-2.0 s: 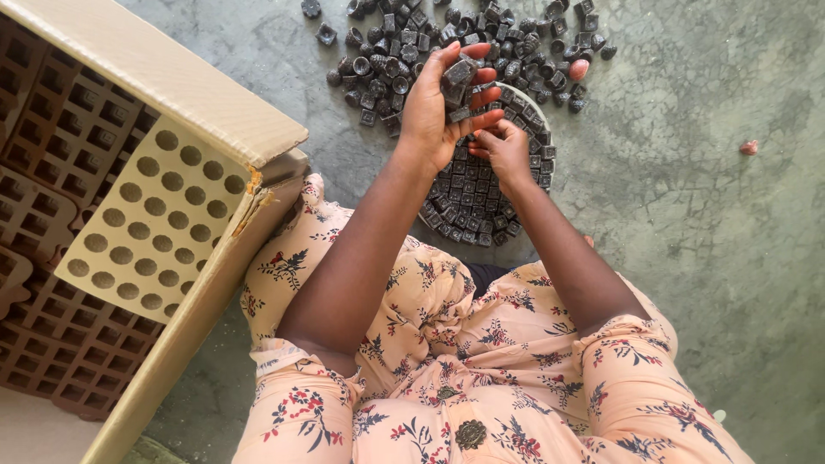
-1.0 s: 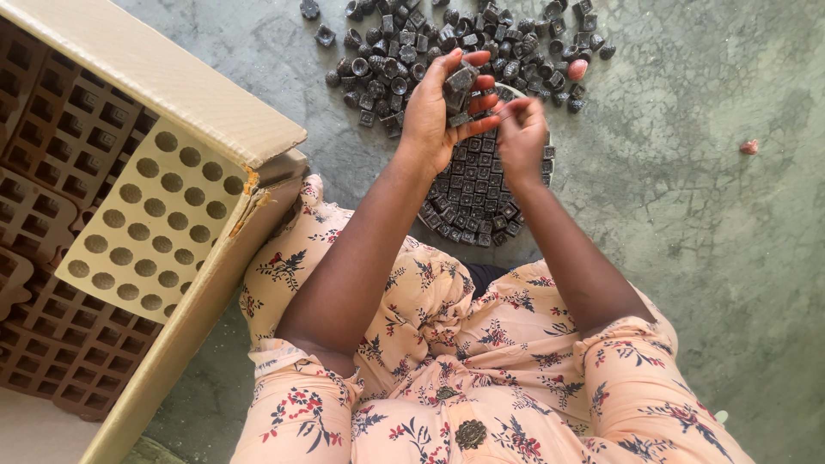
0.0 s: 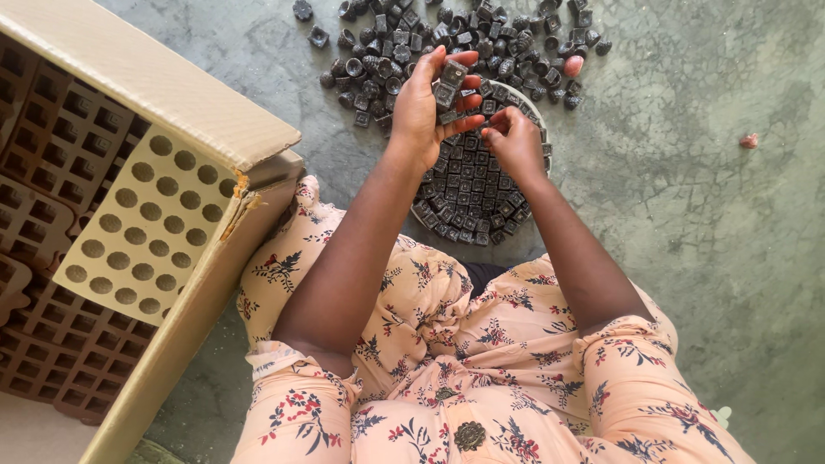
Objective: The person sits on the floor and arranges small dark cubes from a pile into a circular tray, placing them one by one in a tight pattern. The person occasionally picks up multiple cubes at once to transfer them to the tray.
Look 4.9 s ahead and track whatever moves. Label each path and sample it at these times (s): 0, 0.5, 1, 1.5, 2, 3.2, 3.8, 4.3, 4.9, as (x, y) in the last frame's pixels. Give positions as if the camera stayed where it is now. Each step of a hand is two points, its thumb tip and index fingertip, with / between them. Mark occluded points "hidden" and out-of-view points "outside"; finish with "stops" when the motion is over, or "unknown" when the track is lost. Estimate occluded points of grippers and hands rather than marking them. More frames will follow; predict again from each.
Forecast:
handful of dark cubes: (449, 88) (452, 87) (454, 88) (456, 90) (469, 112) (451, 107) (454, 109) (462, 125) (429, 97)
left hand: (434, 50)/(469, 57) (437, 51)/(472, 57) (440, 52)/(476, 56) (444, 53)/(481, 59) (463, 67)/(488, 87) (440, 57)/(477, 72) (446, 58)/(480, 73) (462, 67)/(492, 96) (413, 34)/(454, 52)
right hand: (487, 130)/(493, 126) (485, 122)/(488, 121) (485, 122)/(488, 123) (485, 125)/(486, 127) (488, 116)/(487, 86) (487, 145)/(496, 131) (486, 127)/(499, 114) (487, 121)/(483, 93) (453, 188)/(451, 178)

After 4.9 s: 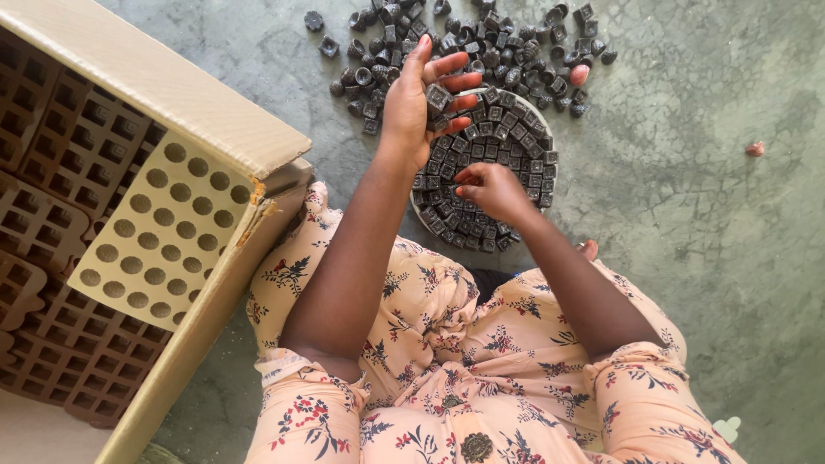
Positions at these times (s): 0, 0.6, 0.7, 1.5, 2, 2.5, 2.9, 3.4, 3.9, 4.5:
handful of dark cubes: (438, 103) (439, 105) (440, 105) (473, 137) (473, 123) (474, 125) (473, 126) (467, 133) (474, 160) hidden
small dark cube: hidden hidden hidden hidden (484, 188) (461, 192) (460, 190) hidden hidden hidden
left hand: (422, 42)/(463, 58) (425, 44)/(465, 60) (426, 44)/(466, 60) (480, 73)/(503, 114) (475, 58)/(506, 95) (479, 61)/(505, 97) (480, 63)/(503, 101) (471, 71)/(494, 107) (490, 100)/(501, 144) (469, 80)/(480, 106)
right hand: (462, 192)/(460, 182) (449, 185)/(458, 175) (451, 184)/(458, 174) (473, 150)/(484, 112) (481, 193)/(483, 182) (454, 198)/(460, 188) (458, 195)/(458, 181) (499, 151)/(509, 140) (487, 173)/(489, 145) (485, 194)/(490, 188)

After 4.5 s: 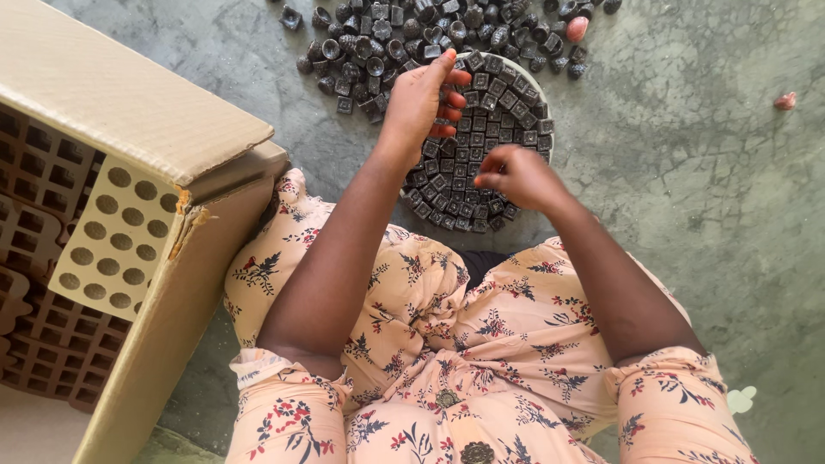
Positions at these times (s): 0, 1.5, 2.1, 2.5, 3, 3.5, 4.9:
left hand: (448, 56)/(464, 84) (462, 56)/(478, 83) (465, 60)/(480, 85) (466, 60)/(482, 85) (466, 63)/(481, 90) (480, 87)/(488, 113) (455, 56)/(466, 74)
right hand: (477, 179)/(483, 172) (465, 169)/(468, 150) (477, 189)/(467, 170) (473, 204)/(465, 185) (476, 188)/(471, 170) (477, 147)/(471, 125) (482, 201)/(486, 189)

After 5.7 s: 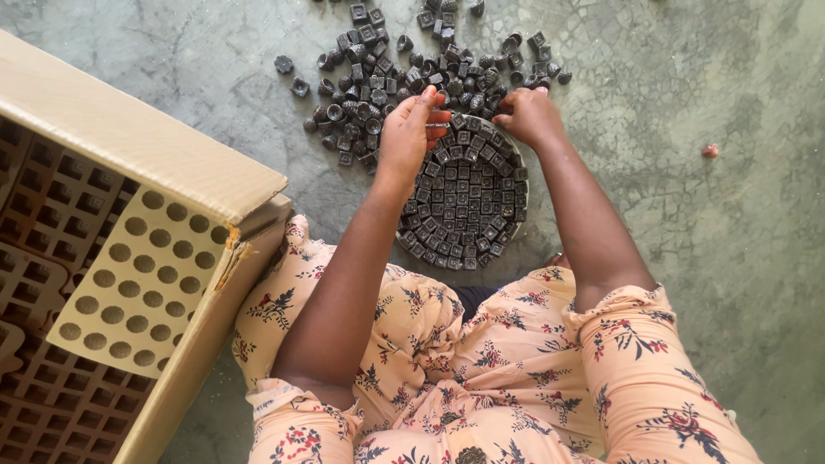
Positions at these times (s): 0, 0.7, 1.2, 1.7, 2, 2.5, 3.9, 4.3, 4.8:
small dark cube: hidden hidden hidden hidden (512, 119) (521, 112) (486, 229) (484, 229) hidden
left hand: (428, 91)/(445, 102) (432, 93)/(449, 105) (434, 96)/(450, 107) (435, 98)/(450, 108) (431, 99)/(447, 109) (435, 101)/(450, 110) (471, 125)/(481, 138) (471, 126)/(481, 139) (479, 141)/(486, 156)
right hand: (497, 123)/(505, 110) (495, 122)/(510, 102) (495, 130)/(509, 106) (497, 129)/(512, 111) (509, 131)/(514, 114) (514, 124)/(518, 107) (497, 232)/(481, 227) (494, 232)/(484, 230) (496, 201)/(502, 183)

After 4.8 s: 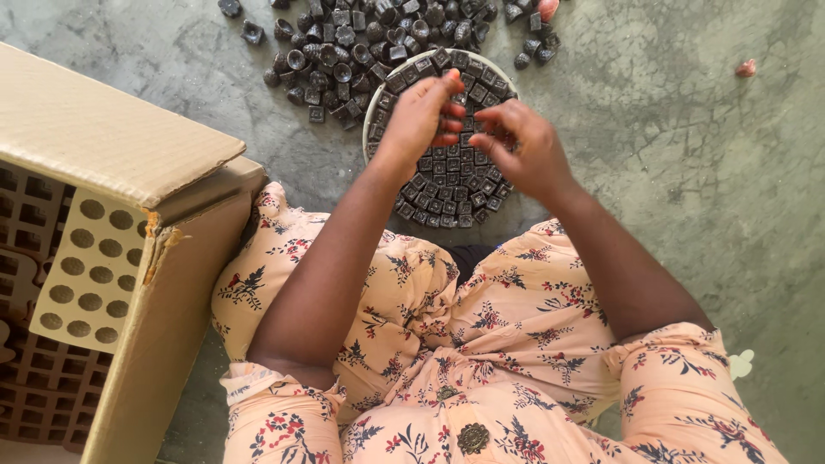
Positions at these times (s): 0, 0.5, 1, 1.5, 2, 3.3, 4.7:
left hand: (450, 75)/(461, 92) (440, 63)/(448, 74) (444, 64)/(458, 75) (444, 67)/(457, 78) (427, 49)/(442, 62) (379, 18)/(396, 19) (393, 24)/(406, 27)
right hand: (474, 145)/(480, 123) (483, 154)/(476, 130) (485, 175)/(468, 163) (482, 178)/(468, 169) (477, 184)/(469, 171) (517, 18)/(518, 8) outside

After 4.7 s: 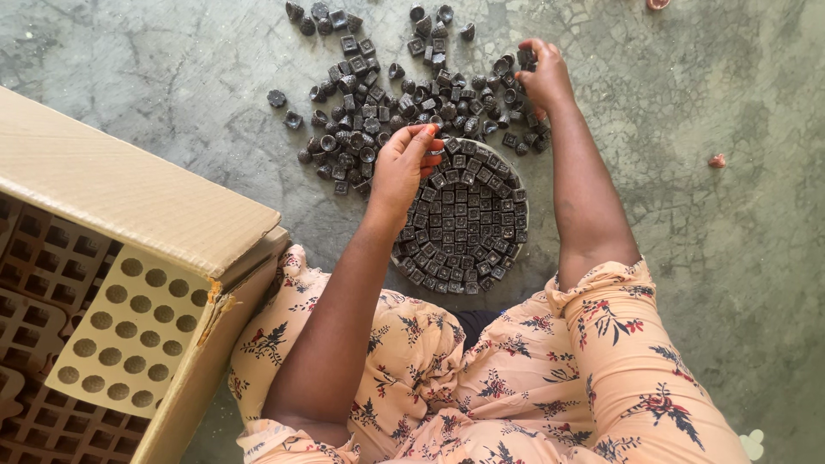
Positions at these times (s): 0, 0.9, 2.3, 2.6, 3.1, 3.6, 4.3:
small bunch of dark cubes: (526, 59) (546, 67) (436, 176) (439, 178) (439, 180) (443, 182) (472, 219)
left hand: (427, 130)/(436, 131) (431, 136)/(441, 136) (420, 125)/(459, 138) (423, 127)/(461, 139) (423, 130)/(462, 138) (428, 134)/(464, 144) (476, 173)/(488, 191)
right hand: (516, 77)/(519, 49) (527, 76)/(540, 50) (510, 227)/(507, 214) (499, 233)/(490, 216) (505, 233)/(485, 220) (506, 222)/(494, 211) (488, 226)/(484, 209)

